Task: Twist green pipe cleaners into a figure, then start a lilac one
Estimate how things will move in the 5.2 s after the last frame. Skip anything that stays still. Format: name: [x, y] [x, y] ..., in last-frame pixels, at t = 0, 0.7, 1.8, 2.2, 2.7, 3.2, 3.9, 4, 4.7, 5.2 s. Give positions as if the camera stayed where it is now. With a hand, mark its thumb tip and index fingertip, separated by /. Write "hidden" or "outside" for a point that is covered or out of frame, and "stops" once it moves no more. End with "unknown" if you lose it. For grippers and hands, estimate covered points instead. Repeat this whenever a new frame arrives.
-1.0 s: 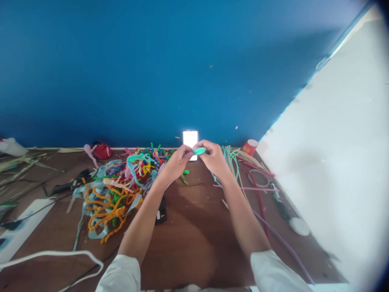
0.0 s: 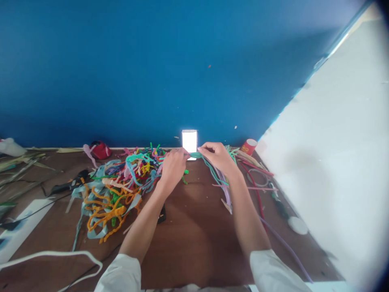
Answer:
mint green pipe cleaner figure: [194, 155] [195, 151] [197, 152] [199, 164] [198, 162] [192, 156] [198, 165] [192, 159] [203, 163] [203, 171]
left hand: [188, 155]/[188, 157] [192, 154]/[189, 159] [195, 156]/[192, 162] [193, 165]/[191, 172] [194, 162]/[189, 168] [189, 158]/[188, 163] [191, 165]/[191, 170] [190, 161]/[191, 165] [197, 163]/[191, 171] [196, 171]/[195, 178]
right hand: [198, 149]/[201, 156] [196, 154]/[200, 160] [198, 157]/[201, 160] [197, 158]/[198, 163] [197, 160]/[197, 162] [194, 159]/[193, 164] [195, 158]/[195, 163] [195, 157]/[195, 163] [200, 159]/[201, 160] [200, 160]/[202, 164]

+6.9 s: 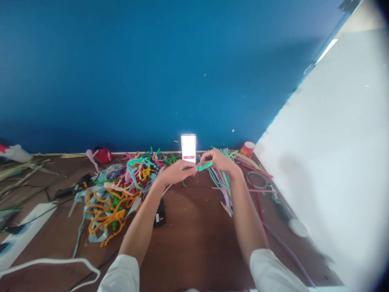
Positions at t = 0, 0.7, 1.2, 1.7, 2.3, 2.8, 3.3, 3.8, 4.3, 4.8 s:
mint green pipe cleaner figure: [202, 167] [200, 155] [194, 162] [201, 159] [196, 154] [203, 175] [192, 151] [204, 175] [197, 151] [203, 176]
left hand: [196, 170]/[192, 177] [194, 160]/[192, 168] [189, 164]/[189, 171] [194, 163]/[193, 172] [189, 160]/[190, 167] [195, 176]/[192, 184] [188, 156]/[189, 163] [196, 176]/[191, 183] [191, 156]/[191, 164] [196, 176]/[191, 183]
right hand: [199, 165]/[200, 167] [199, 166]/[199, 169] [197, 163]/[196, 168] [200, 161]/[201, 164] [197, 162]/[197, 168] [199, 167]/[201, 170] [197, 161]/[197, 167] [200, 169]/[201, 170] [199, 163]/[198, 166] [202, 173]/[203, 174]

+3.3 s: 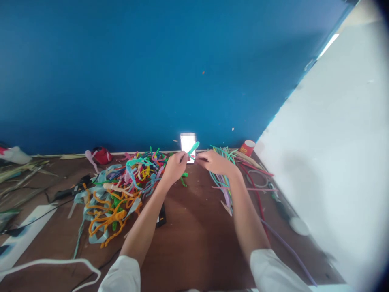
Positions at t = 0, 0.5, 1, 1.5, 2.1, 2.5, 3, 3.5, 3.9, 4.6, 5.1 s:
mint green pipe cleaner figure: [191, 150] [204, 175] [197, 151] [203, 176] [193, 148] [192, 145] [190, 145] [192, 144] [188, 151] [189, 149] [193, 150]
left hand: [188, 155]/[189, 163] [196, 176]/[191, 183] [191, 156]/[191, 164] [196, 176]/[191, 183] [187, 156]/[188, 161] [186, 151]/[187, 158] [186, 152]/[185, 161] [189, 151]/[190, 155] [188, 149]/[191, 154] [190, 153]/[191, 153] [191, 152]/[191, 153]
right hand: [197, 161]/[197, 167] [200, 168]/[201, 169] [199, 163]/[198, 166] [202, 172]/[203, 174] [192, 154]/[192, 158] [190, 149]/[191, 155] [188, 150]/[191, 156] [190, 150]/[194, 155] [189, 153]/[193, 158] [195, 147]/[194, 149] [197, 151]/[197, 154]

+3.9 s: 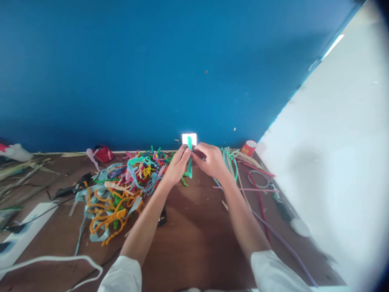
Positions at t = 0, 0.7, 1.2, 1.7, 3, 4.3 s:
mint green pipe cleaner figure: [190, 151] [191, 148] [195, 149] [193, 150] [193, 150] [196, 159]
left hand: [190, 148]/[193, 154] [191, 153]/[192, 152] [192, 152]/[193, 152] [192, 153]/[193, 153] [192, 151]/[191, 148] [198, 153]/[197, 156]
right hand: [191, 153]/[195, 158] [197, 147]/[196, 148] [198, 150]/[199, 154] [196, 150]/[195, 151] [199, 150]/[196, 152] [203, 153]/[202, 156]

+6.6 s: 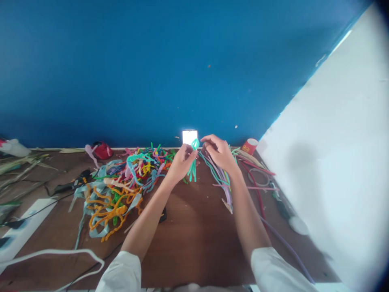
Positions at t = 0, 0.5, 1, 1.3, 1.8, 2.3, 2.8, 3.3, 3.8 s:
left hand: [198, 151]/[194, 153] [198, 152]/[196, 150] [197, 150]/[196, 151] [197, 154]/[196, 150] [195, 156]/[195, 152] [195, 156]/[193, 156] [198, 154]/[196, 163] [198, 155]/[196, 163] [199, 158]/[198, 159]
right hand: [207, 145]/[201, 143] [198, 147]/[198, 149] [198, 150]/[198, 154] [199, 147]/[198, 150] [199, 149]/[199, 151] [199, 149]/[198, 152] [199, 151]/[197, 152] [198, 151]/[198, 155] [198, 150]/[199, 155]

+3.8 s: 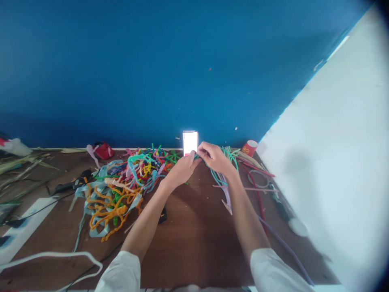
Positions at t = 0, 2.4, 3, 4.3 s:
mint green pipe cleaner figure: [197, 157] [207, 192] [150, 170] [164, 161]
black hot glue gun: [163, 215] hidden [186, 219] [224, 211]
left hand: [200, 159]/[198, 160] [212, 198]/[212, 202] [150, 153]/[160, 156] [170, 155]/[169, 157]
right hand: [198, 151]/[199, 156] [163, 221]/[156, 214] [193, 215]/[185, 212] [214, 201]/[217, 205]

